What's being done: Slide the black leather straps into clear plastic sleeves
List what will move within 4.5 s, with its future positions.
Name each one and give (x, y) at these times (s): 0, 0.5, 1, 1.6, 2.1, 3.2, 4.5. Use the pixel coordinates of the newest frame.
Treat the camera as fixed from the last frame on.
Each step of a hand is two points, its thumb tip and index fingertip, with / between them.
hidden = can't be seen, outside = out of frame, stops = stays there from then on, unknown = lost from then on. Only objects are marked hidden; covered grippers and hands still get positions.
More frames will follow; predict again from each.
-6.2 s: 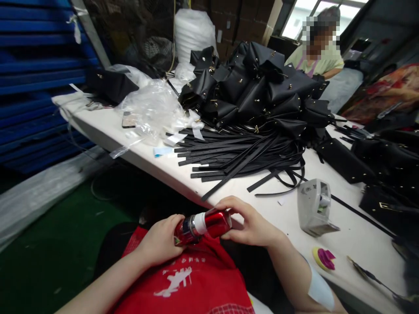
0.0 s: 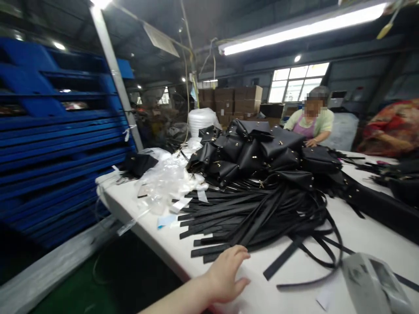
left hand: (247, 288)/(252, 260) (187, 269)/(193, 248) (159, 190)/(145, 187) (195, 247)/(192, 231) (186, 242)/(183, 227) (186, 246)/(183, 232) (158, 220)/(162, 219)

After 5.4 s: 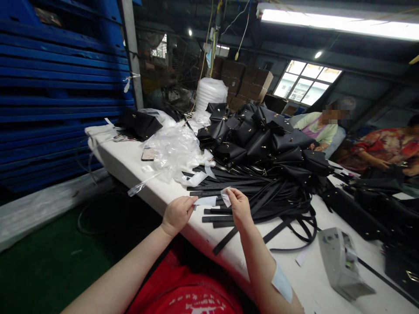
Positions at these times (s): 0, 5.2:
right hand: (227, 190)/(225, 191) (175, 207)/(174, 204)

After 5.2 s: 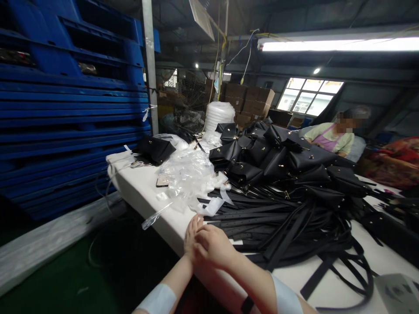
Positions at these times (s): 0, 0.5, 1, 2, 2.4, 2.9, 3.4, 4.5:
bundle of clear plastic sleeves: (208, 202) (200, 200) (205, 207) (258, 230) (262, 239) (266, 244) (271, 244) (239, 254)
right hand: (197, 249)/(196, 244) (199, 210)/(201, 201) (212, 221)/(212, 220) (272, 242)/(259, 246) (265, 235)/(265, 238) outside outside (252, 250)/(250, 252)

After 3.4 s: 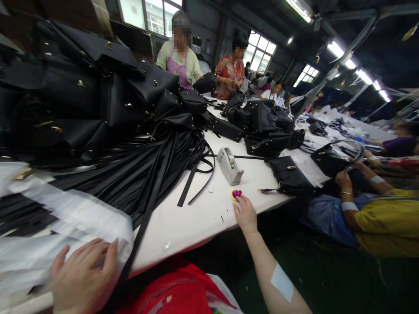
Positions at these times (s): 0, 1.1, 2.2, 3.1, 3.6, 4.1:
bundle of clear plastic sleeves: (75, 231) (18, 296) outside outside (1, 301) (27, 276)
left hand: (115, 250)/(115, 251) outside outside outside unknown
right hand: (237, 206)/(236, 198) (100, 235)/(103, 238) (23, 297)/outside outside (225, 200)/(229, 192) (224, 198)/(229, 192)

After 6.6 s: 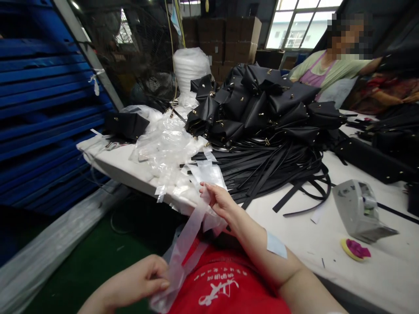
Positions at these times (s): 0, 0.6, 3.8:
single clear plastic sleeve: (183, 244) (178, 225) hidden
bunch of black leather straps: (265, 174) (265, 174) (277, 176)
left hand: (174, 287)/(157, 298) (174, 229)/(179, 234) unknown
right hand: (205, 184)/(202, 185) (191, 224)/(187, 229) (274, 165)/(266, 176)

